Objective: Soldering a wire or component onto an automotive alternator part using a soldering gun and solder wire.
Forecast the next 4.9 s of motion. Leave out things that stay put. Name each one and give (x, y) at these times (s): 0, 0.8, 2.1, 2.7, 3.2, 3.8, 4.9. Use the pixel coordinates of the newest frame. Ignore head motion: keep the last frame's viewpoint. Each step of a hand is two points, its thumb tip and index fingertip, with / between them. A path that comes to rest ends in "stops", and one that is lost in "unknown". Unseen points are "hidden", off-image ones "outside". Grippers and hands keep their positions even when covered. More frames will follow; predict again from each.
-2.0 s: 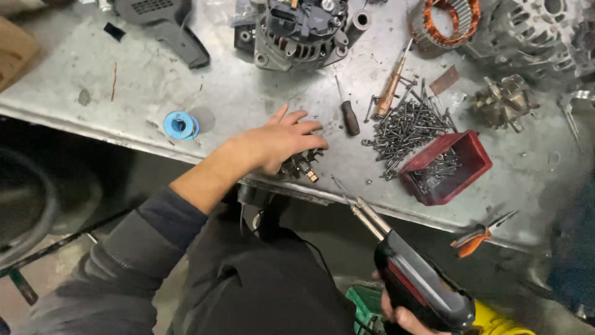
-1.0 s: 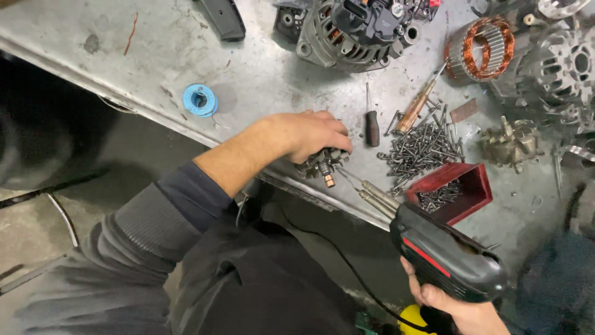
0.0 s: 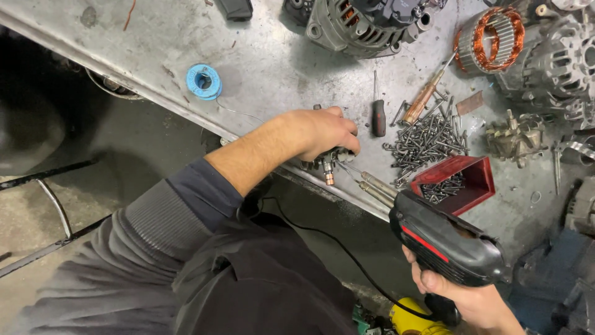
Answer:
black soldering gun with red label: (439, 237) (438, 235) (437, 231) (436, 236) (430, 236) (429, 230) (431, 228)
left hand: (309, 153)/(355, 155) (309, 155)/(354, 156) (311, 152)/(352, 156) (322, 149)/(351, 152) (331, 153)/(346, 155) (323, 149)/(347, 151) (319, 148)/(344, 149)
right hand: (421, 277)/(408, 244) (421, 278)/(410, 237) (422, 276)/(417, 243) (417, 276)/(412, 239) (413, 275)/(407, 242) (411, 270)/(405, 234) (416, 269)/(409, 238)

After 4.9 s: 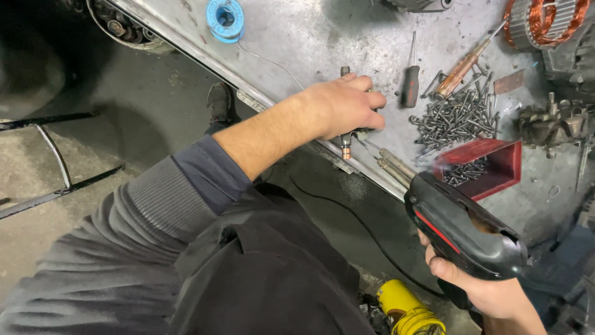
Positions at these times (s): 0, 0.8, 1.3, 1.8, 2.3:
left hand: (346, 125)/(373, 129) (335, 125)/(374, 130) (339, 127)/(374, 129) (334, 126)/(375, 128) (334, 124)/(377, 127)

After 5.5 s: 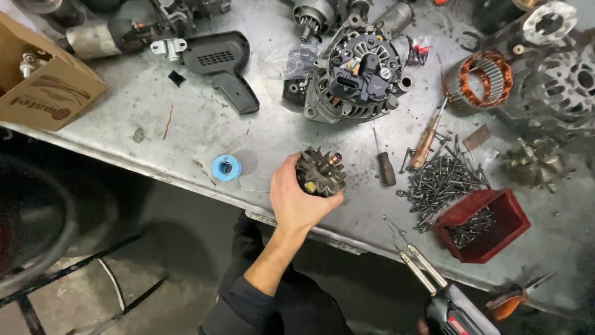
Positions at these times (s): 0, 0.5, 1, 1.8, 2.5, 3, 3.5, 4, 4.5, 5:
black soldering gun with red label: hidden hidden (453, 295) (429, 283) (419, 273) (412, 264) (406, 255) (401, 246) stops
alternator rotor with copper slip rings: (320, 173) (372, 208) (398, 234) (379, 232) (374, 232) (362, 235) (344, 239) (334, 236) (341, 241) (295, 279)
left hand: (337, 188)/(301, 152) (387, 238)/(354, 167) (410, 265)/(383, 173) (386, 274)/(367, 176) (382, 268)/(369, 184) (365, 277)/(351, 184) (348, 285)/(334, 186) (340, 279)/(328, 183) (346, 286)/(331, 187) (271, 250)/(310, 242)

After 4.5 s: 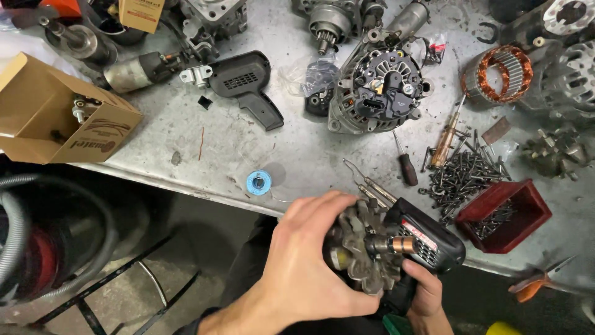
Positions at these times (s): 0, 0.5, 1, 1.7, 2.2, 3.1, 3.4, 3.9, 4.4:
black soldering gun with red label: (423, 235) (423, 238) (423, 240) (435, 261) (462, 294) (464, 269) (473, 287) (472, 294) (458, 294)
alternator rotor with copper slip rings: (364, 248) (324, 280) (298, 290) (335, 269) (373, 276) (375, 256) (376, 228) (394, 250) (384, 242)
left hand: (372, 288)/(352, 198) (301, 257)/(335, 243) (233, 297)/(345, 254) (297, 300)/(360, 228) (342, 276)/(395, 249) (360, 236)/(381, 222) (369, 198)/(378, 192) (431, 220)/(421, 213) (406, 243)/(382, 215)
right hand: (406, 263)/(401, 237) (415, 264)/(399, 233) (415, 268)/(402, 234) (426, 287)/(417, 249) (449, 316)/(438, 281) (423, 299)/(434, 253) (433, 308)/(446, 265) (432, 289)/(446, 260) (421, 297)/(441, 273)

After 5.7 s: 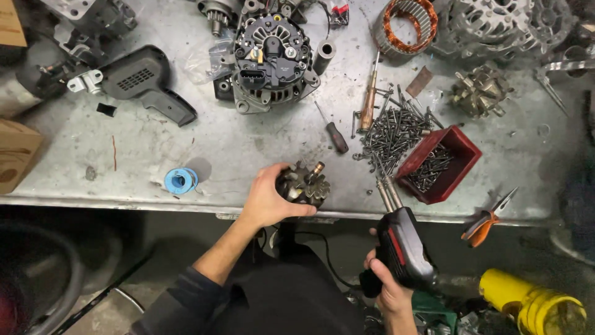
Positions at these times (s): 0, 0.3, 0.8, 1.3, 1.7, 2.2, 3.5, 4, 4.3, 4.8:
black soldering gun with red label: (403, 246) (396, 245) (404, 249) (405, 251) (395, 247) (403, 249) (406, 255) (401, 261) (404, 266) (394, 266)
alternator rotor with copper slip rings: (302, 185) (303, 193) (307, 177) (304, 174) (307, 176) (311, 168) (300, 183) (307, 177) (297, 180) (293, 181)
left hand: (310, 208)/(287, 166) (308, 209)/(312, 166) (312, 193)/(321, 155) (320, 193)/(285, 163) (310, 198)/(298, 149) (298, 194)/(325, 141) (219, 212)/(189, 180) (333, 198)/(298, 155) (312, 195)/(283, 158) (307, 190)/(283, 160)
right hand: (370, 260)/(378, 230) (366, 262)/(380, 227) (373, 263)/(380, 237) (375, 267)/(381, 238) (366, 268)/(369, 238) (377, 266)/(377, 238) (385, 279)/(379, 250) (378, 285)/(371, 253) (382, 290)/(376, 257) (373, 293)/(372, 255)

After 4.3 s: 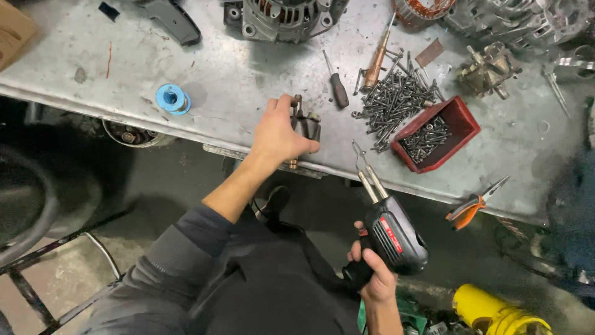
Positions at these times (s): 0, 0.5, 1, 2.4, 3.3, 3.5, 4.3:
black soldering gun with red label: (393, 234) (384, 230) (389, 235) (360, 142) (373, 96) (394, 123) (379, 222)
alternator rotor with copper slip rings: (301, 130) (298, 130) (293, 131) (309, 131) (309, 90) stops
blue spool of solder wire: (172, 99) (172, 99) (172, 99) (267, 126) (263, 95) (253, 110) hidden
left hand: (314, 147)/(292, 105) (311, 138)/(291, 107) (259, 117)/(254, 93) (302, 135)/(277, 131) (291, 87)/(272, 95) (259, 94)/(258, 106) (243, 148)/(243, 132)
right hand: (367, 254)/(366, 225) (359, 253)/(363, 220) (365, 256)/(364, 227) (332, 158)/(351, 136) (346, 113)/(360, 86) (369, 143)/(371, 127) (360, 247)/(359, 214)

